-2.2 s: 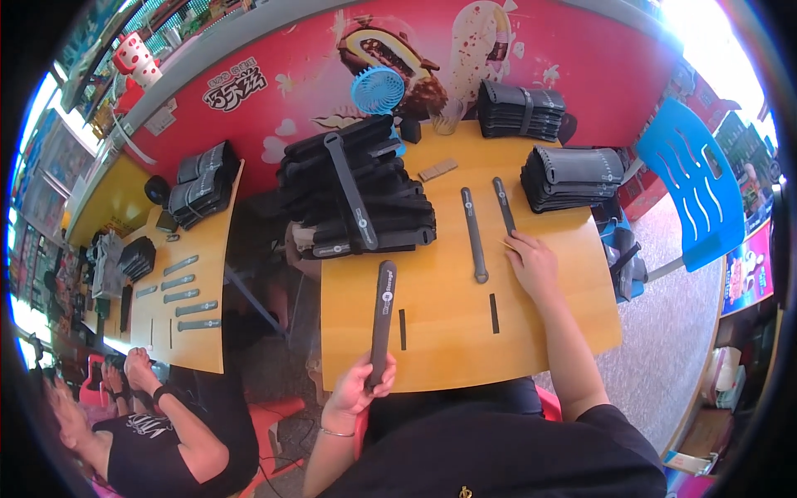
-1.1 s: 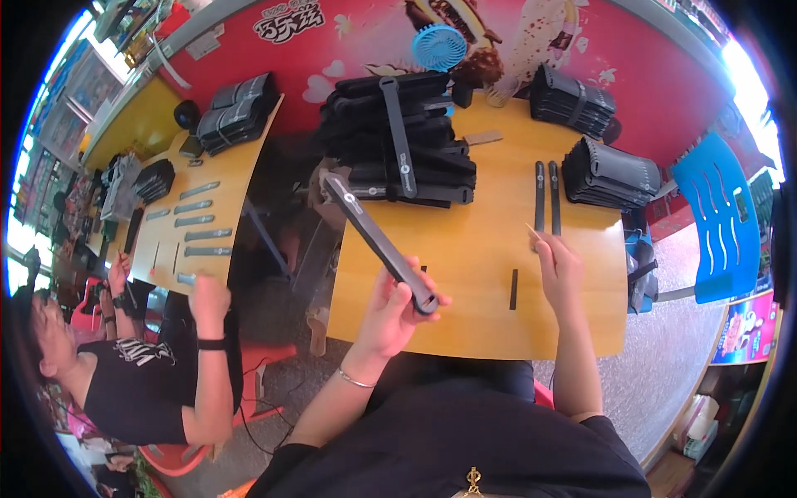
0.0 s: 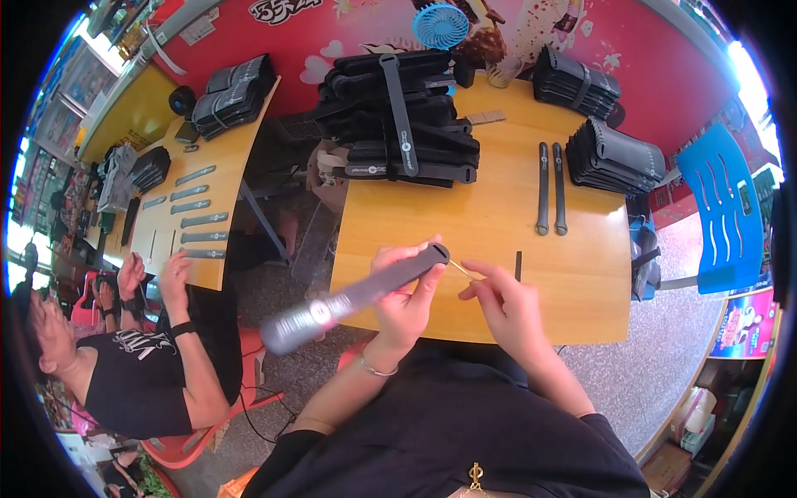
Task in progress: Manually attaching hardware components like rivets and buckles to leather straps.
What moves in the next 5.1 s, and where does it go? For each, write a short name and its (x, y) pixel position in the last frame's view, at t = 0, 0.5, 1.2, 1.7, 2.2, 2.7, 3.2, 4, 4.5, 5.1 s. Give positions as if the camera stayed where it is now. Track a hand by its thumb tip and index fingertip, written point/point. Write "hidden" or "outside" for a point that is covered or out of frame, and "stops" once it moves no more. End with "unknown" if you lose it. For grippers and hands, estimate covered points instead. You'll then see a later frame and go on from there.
bunch of gray logo straps: (359, 295) (365, 300) (398, 334) (359, 240) (374, 210) (388, 199) (451, 221) (406, 209) (456, 217) (495, 246)
thin wooden pick: (462, 270) (454, 260) (454, 260) (455, 269) (446, 264) (445, 262) (471, 223) (479, 279) hidden hidden
gray logo strap: hidden hidden hidden hidden hidden hidden (464, 262) (415, 246) (457, 259) (506, 260)
left hand: (442, 265)/(415, 242) (440, 263)/(422, 245) (447, 265)/(432, 255) (432, 265)/(414, 239) (449, 269)/(427, 243) (453, 265)/(431, 252) (457, 306)/(442, 292) (432, 264)/(429, 245) (468, 275)/(471, 253) (486, 291)/(500, 276)
right hand: (478, 283)/(472, 263) (479, 272)/(470, 254) (465, 270)/(459, 265) (460, 272)/(456, 255) (459, 270)/(451, 255) (463, 271)/(455, 262) (496, 236)/(486, 229) (500, 287)/(488, 261) (478, 283)/(476, 262) (542, 219)/(533, 219)

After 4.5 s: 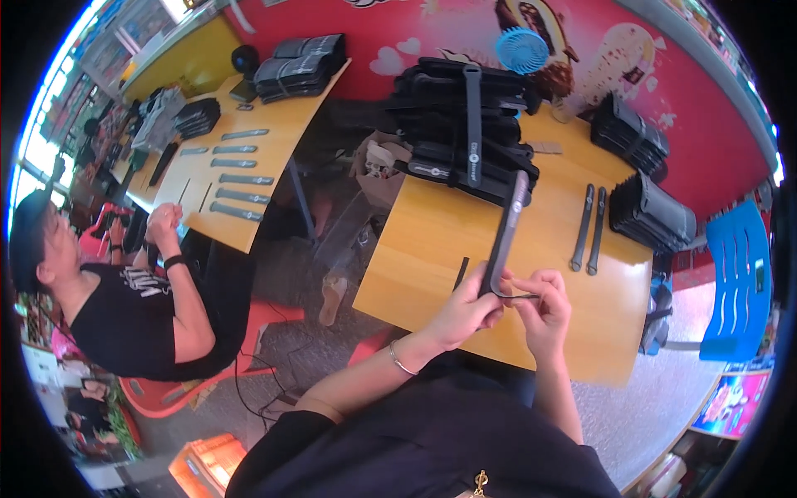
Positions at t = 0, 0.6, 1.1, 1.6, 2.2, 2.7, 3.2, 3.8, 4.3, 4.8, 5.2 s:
bunch of gray logo straps: (506, 234) (534, 269) (521, 304) (508, 310) (436, 254) (399, 236) (405, 232) (410, 239) (433, 243) (429, 230) (412, 237)
thin wooden pick: hidden hidden hidden hidden hidden hidden (559, 241) (563, 243) (567, 244) (504, 289) (492, 291)
gray logo strap: (498, 274) (540, 285) (584, 270) (600, 272) (623, 256) (593, 174) (562, 210) (561, 209) (571, 216) stops
left hand: (505, 291)/(511, 271) (517, 310)/(531, 299) (492, 334)/(504, 326) (473, 336)/(485, 332) (405, 296)/(425, 292) (388, 262)/(420, 263) (396, 252)/(426, 245) (409, 259)/(434, 242) (443, 282)/(460, 258) (477, 280)/(478, 249) (476, 273)/(470, 243)
right hand: (512, 301)/(516, 280) (579, 254)/(570, 253) (619, 235)/(623, 221) (648, 246)/(666, 226) (679, 274)/(684, 251) (609, 195)/(608, 186) (564, 253)/(566, 242) (560, 249)/(564, 239) (569, 253)/(573, 243) (523, 298)/(523, 283) (511, 304)/(510, 292)

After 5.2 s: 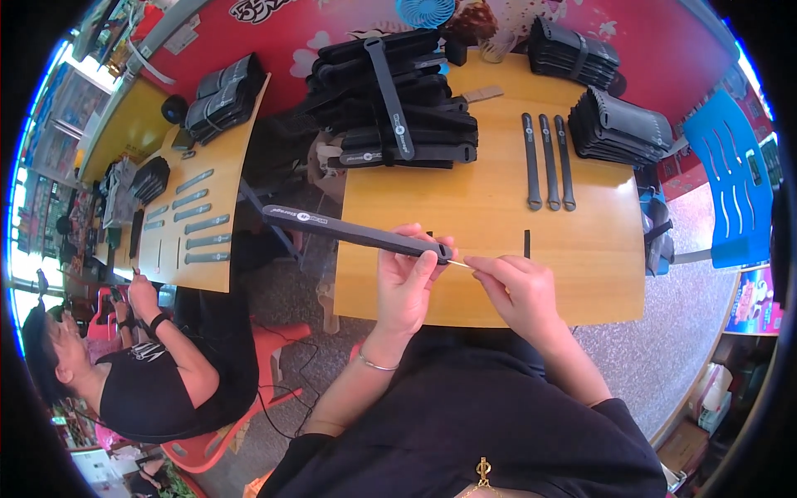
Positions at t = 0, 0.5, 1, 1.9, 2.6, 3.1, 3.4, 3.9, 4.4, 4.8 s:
bunch of gray logo straps: (356, 234) (352, 243) (380, 319) (350, 270) (367, 213) (367, 196) (381, 177) (448, 197) (435, 189) (497, 234)
thin wooden pick: (458, 264) (459, 262) (454, 262) (450, 252) (435, 235) (440, 245) (447, 237) hidden hidden hidden
left hand: (433, 251)/(419, 221) (438, 253)/(421, 225) (446, 258)/(430, 247) (438, 250)/(421, 235) (433, 238)/(413, 218) (445, 249)/(422, 229) (463, 251)/(438, 231) (479, 251)/(451, 245) (487, 257)/(462, 258) (494, 298)/(486, 270)
right hand: (483, 271)/(477, 260) (482, 269)/(477, 258) (470, 272)/(464, 271) (467, 265)/(463, 258) (456, 251)/(452, 233) (462, 249)/(451, 236) (466, 252)/(453, 242) (495, 228)/(488, 218) (504, 217)/(496, 208) (523, 224)/(510, 210)

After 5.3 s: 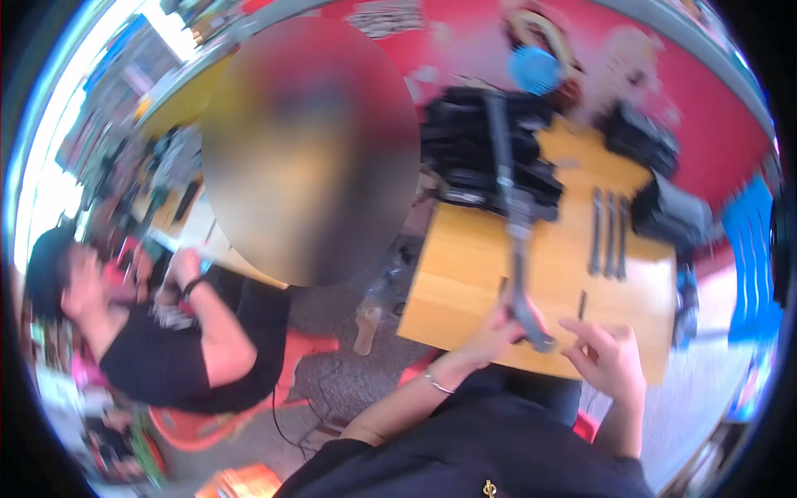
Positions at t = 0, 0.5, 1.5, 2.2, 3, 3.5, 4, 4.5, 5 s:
bunch of gray logo straps: (519, 261) (524, 238) (499, 296) (476, 244) (468, 249) (450, 256) (446, 260) (446, 316) (443, 319)
thin wooden pick: hidden hidden hidden (571, 257) (545, 282) (521, 302) (519, 300) (517, 303) (512, 300)
gray logo strap: (524, 311) (532, 271) (660, 198) (581, 225) (588, 227) stops
left hand: (536, 318)/(545, 298) (529, 284)/(536, 275) (480, 327)/(483, 328) (470, 274)/(494, 275) (505, 288)/(504, 263) (508, 285)/(496, 263) (509, 289)/(495, 268) (514, 294)/(501, 276) (515, 298)/(500, 280)
right hand: (573, 344)/(573, 322) (538, 313)/(548, 280) (702, 192)/(698, 184) (570, 270)/(581, 250) (573, 295)/(565, 284) (543, 316)/(534, 298) (539, 315)/(534, 296) (527, 313)/(521, 298) (522, 304)/(518, 285)

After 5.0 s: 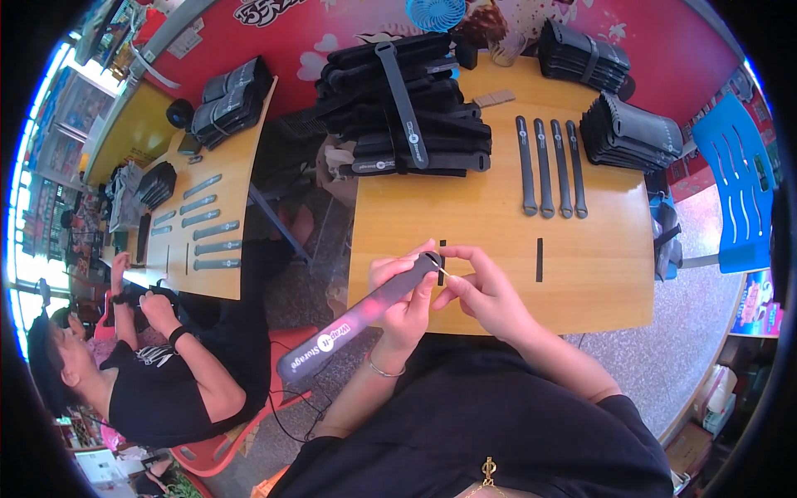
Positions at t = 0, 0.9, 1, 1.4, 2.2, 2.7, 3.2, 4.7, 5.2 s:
bunch of gray logo straps: (362, 314) (374, 220) (364, 219) (384, 199) (404, 201) (475, 219) (426, 209) (461, 270) (468, 262)
thin wooden pick: (443, 271) (438, 245) (436, 257) (445, 261) (460, 261) (498, 217) hidden hidden hidden
gray logo strap: hidden hidden hidden hidden hidden (492, 261) (454, 249) (556, 180) (571, 149)
left hand: (441, 273)/(416, 258) (426, 248)/(415, 238) (436, 254)/(418, 244) (445, 265)/(428, 250) (469, 265)/(469, 270) (478, 299)/(468, 302) (465, 267)/(472, 242) (437, 311)/(438, 315) (438, 309)/(438, 314)
right hand: (455, 274)/(447, 253) (462, 267)/(446, 252) (460, 267)/(446, 250) (464, 265)/(447, 250) (481, 267)/(469, 255) (516, 235)/(504, 221) (500, 290)/(478, 276) (598, 132)/(586, 130) (617, 88)/(606, 84)

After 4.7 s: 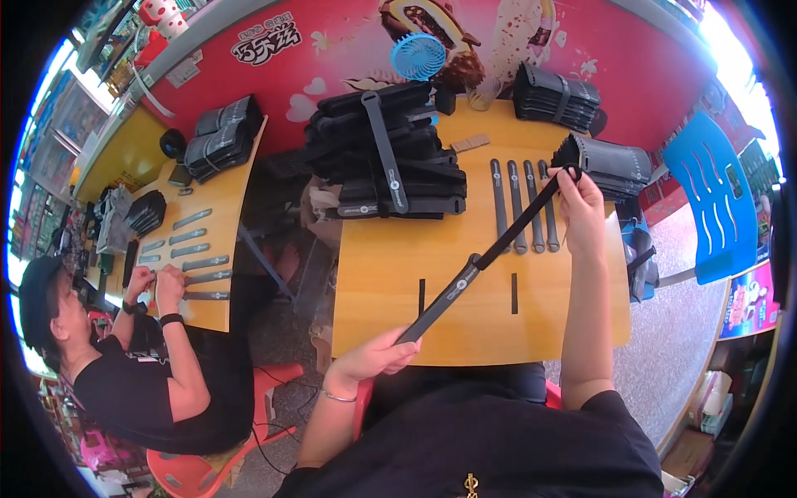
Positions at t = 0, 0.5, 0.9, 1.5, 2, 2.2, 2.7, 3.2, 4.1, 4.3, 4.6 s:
bunch of gray logo straps: (440, 305) (446, 298) (397, 302) (368, 275) (377, 268) (383, 270) (376, 269) (374, 267) (355, 283) stops
thin wooden pick: hidden hidden hidden hidden hidden hidden (487, 231) (469, 299) (435, 300) stops
gray logo strap: (526, 218) (538, 189) (579, 139) (479, 183) (479, 201) stops
left hand: (418, 344)/(419, 347) (419, 341)/(419, 346) (388, 344)/(389, 347) (360, 306)/(384, 318) (374, 297)/(394, 302) (379, 299)/(401, 304) (386, 301)/(409, 291) (428, 299)/(422, 273) (419, 291)/(404, 275) stops
right hand: (565, 169)/(554, 169) (582, 127)/(572, 124) (622, 112)/(618, 104) (500, 209)/(492, 196) (479, 249)/(486, 220) (479, 245)/(488, 216) (488, 244)/(491, 230) (477, 304)/(465, 293) (463, 308)/(447, 290) stops

